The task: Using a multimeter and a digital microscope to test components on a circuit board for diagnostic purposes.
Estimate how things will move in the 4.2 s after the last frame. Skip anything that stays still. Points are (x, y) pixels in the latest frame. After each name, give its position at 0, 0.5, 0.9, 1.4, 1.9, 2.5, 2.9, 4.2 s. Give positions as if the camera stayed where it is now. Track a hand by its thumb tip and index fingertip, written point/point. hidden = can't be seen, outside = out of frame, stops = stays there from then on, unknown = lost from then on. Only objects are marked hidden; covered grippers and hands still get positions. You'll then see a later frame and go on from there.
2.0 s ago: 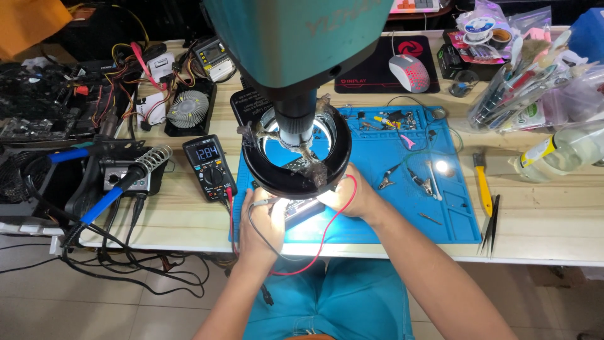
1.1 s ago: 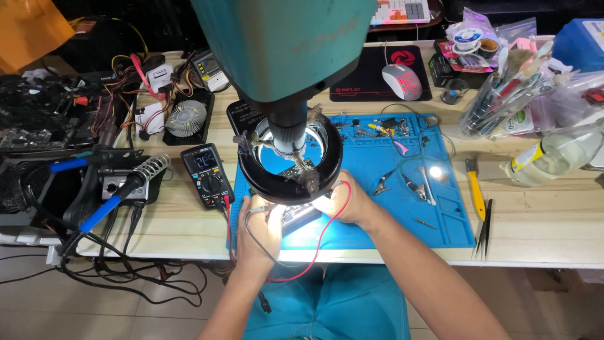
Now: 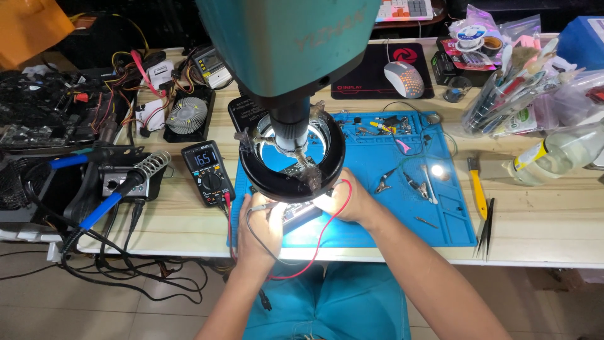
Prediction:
black multimeter probe: (265, 207) (266, 207) (269, 211) (272, 220) (274, 223) (275, 222) (271, 217) (274, 215)
left hand: (277, 208)/(274, 207) (278, 210)/(275, 207) (281, 214)/(276, 206) stops
right hand: (302, 189)/(305, 191) (302, 189)/(304, 190) (303, 190)/(305, 189) (306, 190)/(309, 191) (305, 194)/(307, 194) (307, 197)/(307, 195) (307, 195)/(309, 195) (314, 186)/(319, 194)

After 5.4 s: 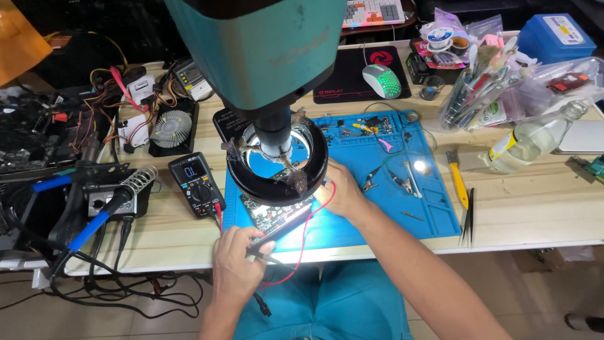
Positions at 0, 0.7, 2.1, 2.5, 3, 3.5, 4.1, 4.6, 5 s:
right hand: (305, 177)/(298, 170) (304, 174)/(298, 177) (309, 188)/(310, 203) (305, 186)/(305, 203) (300, 187)/(300, 202) (300, 187)/(305, 201) (303, 186)/(301, 202) stops

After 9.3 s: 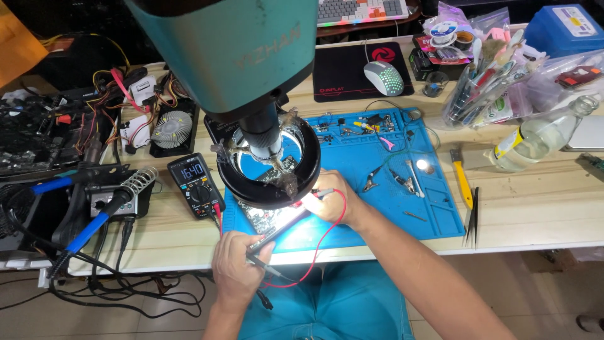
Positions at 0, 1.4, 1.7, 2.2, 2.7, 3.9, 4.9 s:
red multimeter probe: (313, 196) (313, 196) (313, 195) (321, 189) (324, 170) (326, 164) (329, 169)
right hand: (298, 193)/(295, 204) (298, 195)/(295, 204) (299, 195)/(295, 204) (302, 182)/(308, 194) (308, 167)/(307, 166) (313, 155)/(302, 149) (312, 157)/(305, 160)

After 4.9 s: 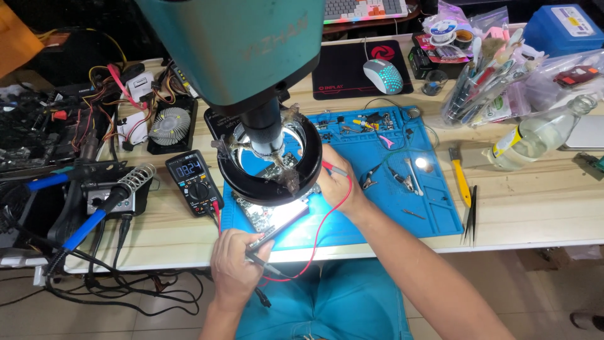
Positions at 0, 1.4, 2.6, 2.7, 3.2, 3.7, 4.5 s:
red multimeter probe: (328, 167) (326, 170) (316, 188) stops
right hand: (311, 155)/(304, 159) (306, 163)/(295, 161) (289, 198)/(289, 198) stops

